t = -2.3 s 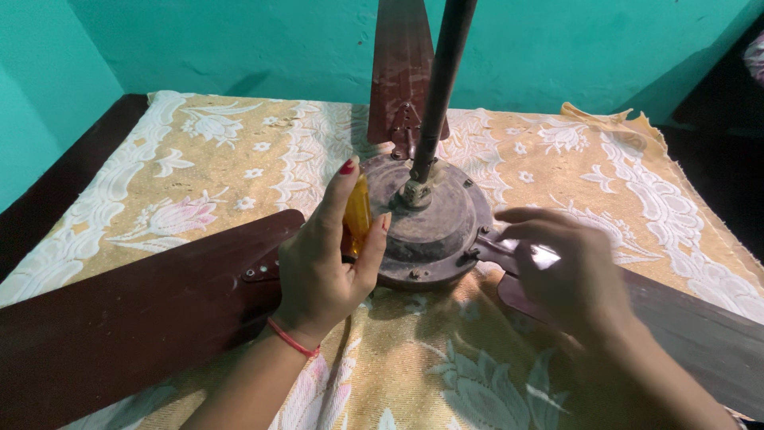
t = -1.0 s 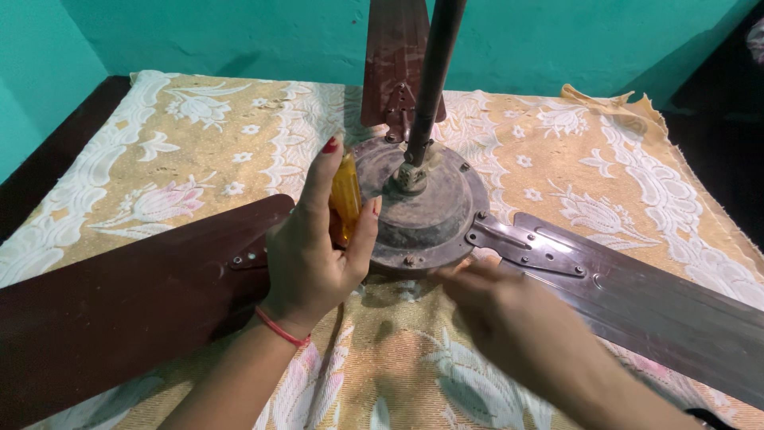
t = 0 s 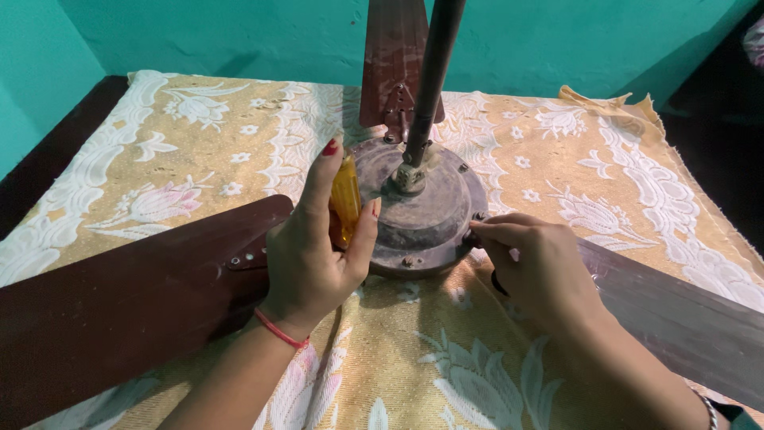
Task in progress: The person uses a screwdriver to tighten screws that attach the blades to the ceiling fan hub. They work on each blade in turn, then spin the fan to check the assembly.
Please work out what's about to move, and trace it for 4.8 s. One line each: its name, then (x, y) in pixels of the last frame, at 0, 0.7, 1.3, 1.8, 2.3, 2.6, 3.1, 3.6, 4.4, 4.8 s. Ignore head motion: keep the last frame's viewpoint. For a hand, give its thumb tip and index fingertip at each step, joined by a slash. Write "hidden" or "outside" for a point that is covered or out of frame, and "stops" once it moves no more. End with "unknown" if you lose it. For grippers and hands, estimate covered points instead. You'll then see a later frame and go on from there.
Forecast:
yellow-handled screwdriver: (345, 203) (341, 169) (505, 83) (501, 110) (468, 93) (461, 187) (470, 167) (461, 152) (358, 105) (371, 54)
left hand: (375, 207)/(331, 151) (376, 181)/(308, 104) (535, 103)/(505, 52) (524, 138)/(493, 90) (476, 129)/(457, 85) (478, 193)/(452, 210) (448, 166)/(463, 145) (476, 166)/(453, 190) (382, 130)/(363, 144) (409, 65)/(386, 102)
right hand: (486, 241)/(472, 227) (474, 242)/(468, 226) (468, 244)/(467, 233) (467, 245)/(470, 230) (468, 247)/(479, 190) (466, 248)/(487, 176) (468, 248)/(494, 171) (466, 245)/(496, 159) (467, 244)/(489, 172) (466, 241)/(470, 229)

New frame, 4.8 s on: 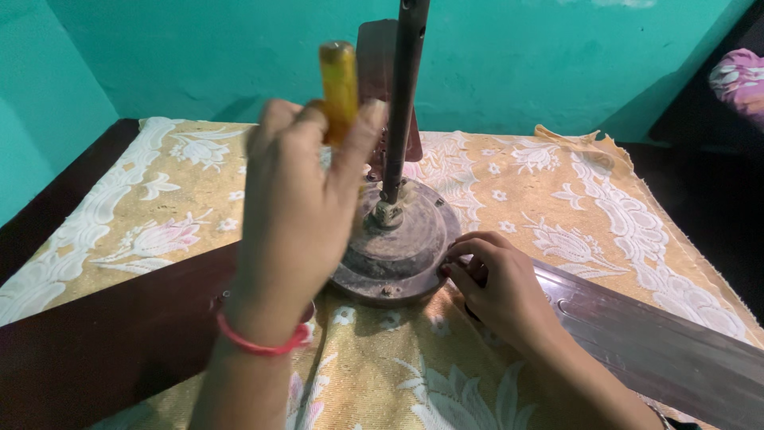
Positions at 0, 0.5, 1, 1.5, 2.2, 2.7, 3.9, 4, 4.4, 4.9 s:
yellow-handled screwdriver: (341, 110) (439, 171) (436, 166) (439, 167) (488, 135) (496, 140) (511, 140) (510, 142) (501, 147) (505, 141)
left hand: (372, 119)/(358, 148) (474, 173)/(433, 175) (476, 169)/(434, 167) (474, 170)/(422, 120) (522, 149)/(511, 65) (526, 158)/(520, 69) (541, 150)/(546, 73) (541, 155)/(540, 73) (526, 151)/(527, 67) (524, 148)/(528, 61)

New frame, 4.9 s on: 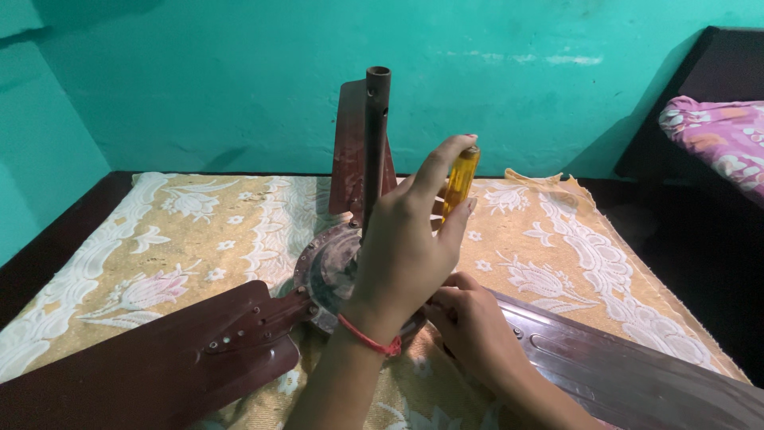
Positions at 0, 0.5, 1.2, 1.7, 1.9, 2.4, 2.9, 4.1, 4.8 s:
yellow-handled screwdriver: (456, 193) (456, 187) (442, 179) (454, 198) (455, 198) (452, 189) (454, 195) (440, 195) (457, 195)
left hand: (474, 199)/(467, 130) (461, 199)/(466, 129) (447, 194)/(445, 125) (474, 205)/(467, 136) (482, 202)/(477, 137) (476, 201)/(473, 130) (474, 206)/(461, 141) (462, 197)/(447, 135) (472, 203)/(471, 126)

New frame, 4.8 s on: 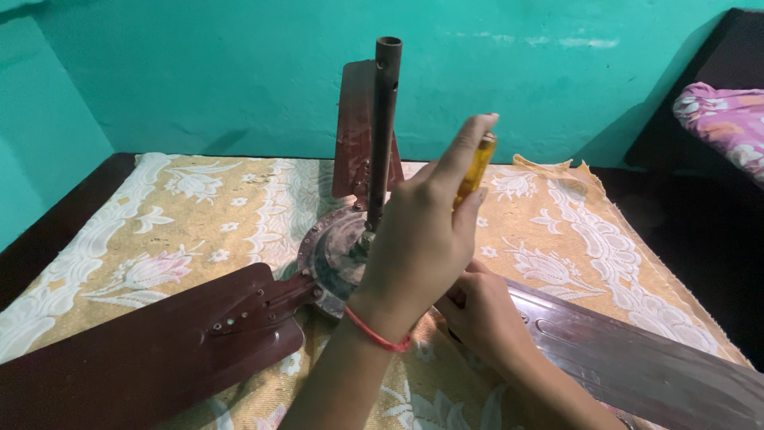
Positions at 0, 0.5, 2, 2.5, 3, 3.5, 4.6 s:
yellow-handled screwdriver: (472, 177) (468, 175) (470, 165) (470, 166) (423, 146) (433, 146) (447, 159)
left hand: (486, 186)/(490, 103) (493, 184)/(484, 110) (482, 182)/(486, 111) (483, 177)/(487, 104) (443, 152)/(426, 74) (459, 159)/(436, 91) (465, 173)/(458, 103)
right hand: (433, 297)/(436, 288) (432, 294)/(433, 283) (448, 305)/(441, 279) (438, 298)/(435, 284) (443, 287)/(435, 275) stops

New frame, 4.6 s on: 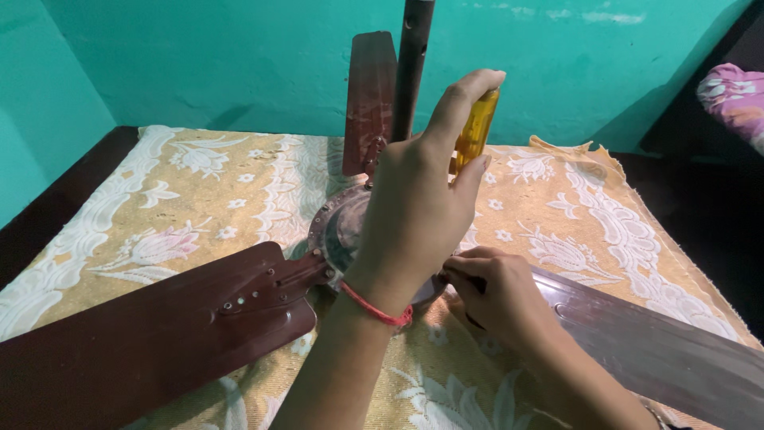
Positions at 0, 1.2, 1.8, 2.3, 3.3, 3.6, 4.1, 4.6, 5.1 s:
yellow-handled screwdriver: (473, 137) (471, 146) (474, 153) (470, 147) (469, 146) (468, 146) (482, 151) (483, 152) (470, 145)
left hand: (491, 154)/(490, 74) (491, 161)/(495, 82) (506, 167)/(493, 95) (504, 163)/(492, 86) (502, 161)/(492, 85) (500, 161)/(491, 84) (502, 167)/(506, 88) (501, 167)/(510, 93) (498, 156)/(489, 78)

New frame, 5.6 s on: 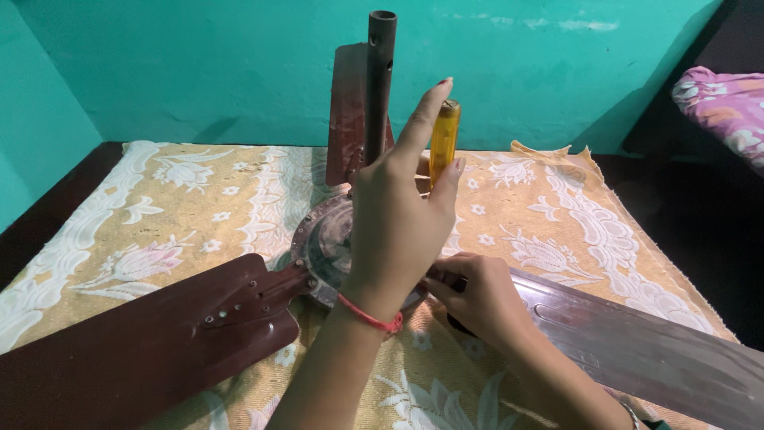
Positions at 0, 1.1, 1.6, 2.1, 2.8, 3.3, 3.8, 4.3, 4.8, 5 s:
yellow-handled screwdriver: (442, 153) (454, 152) (478, 165) (459, 158) (463, 165) (447, 150) (456, 151) (455, 153) (455, 159) (455, 153)
left hand: (464, 160)/(444, 76) (479, 170)/(454, 90) (499, 183)/(499, 103) (482, 176)/(476, 98) (482, 183)/(474, 107) (464, 164)/(449, 86) (478, 164)/(462, 96) (476, 166)/(460, 99) (483, 177)/(459, 96) (483, 171)/(464, 87)

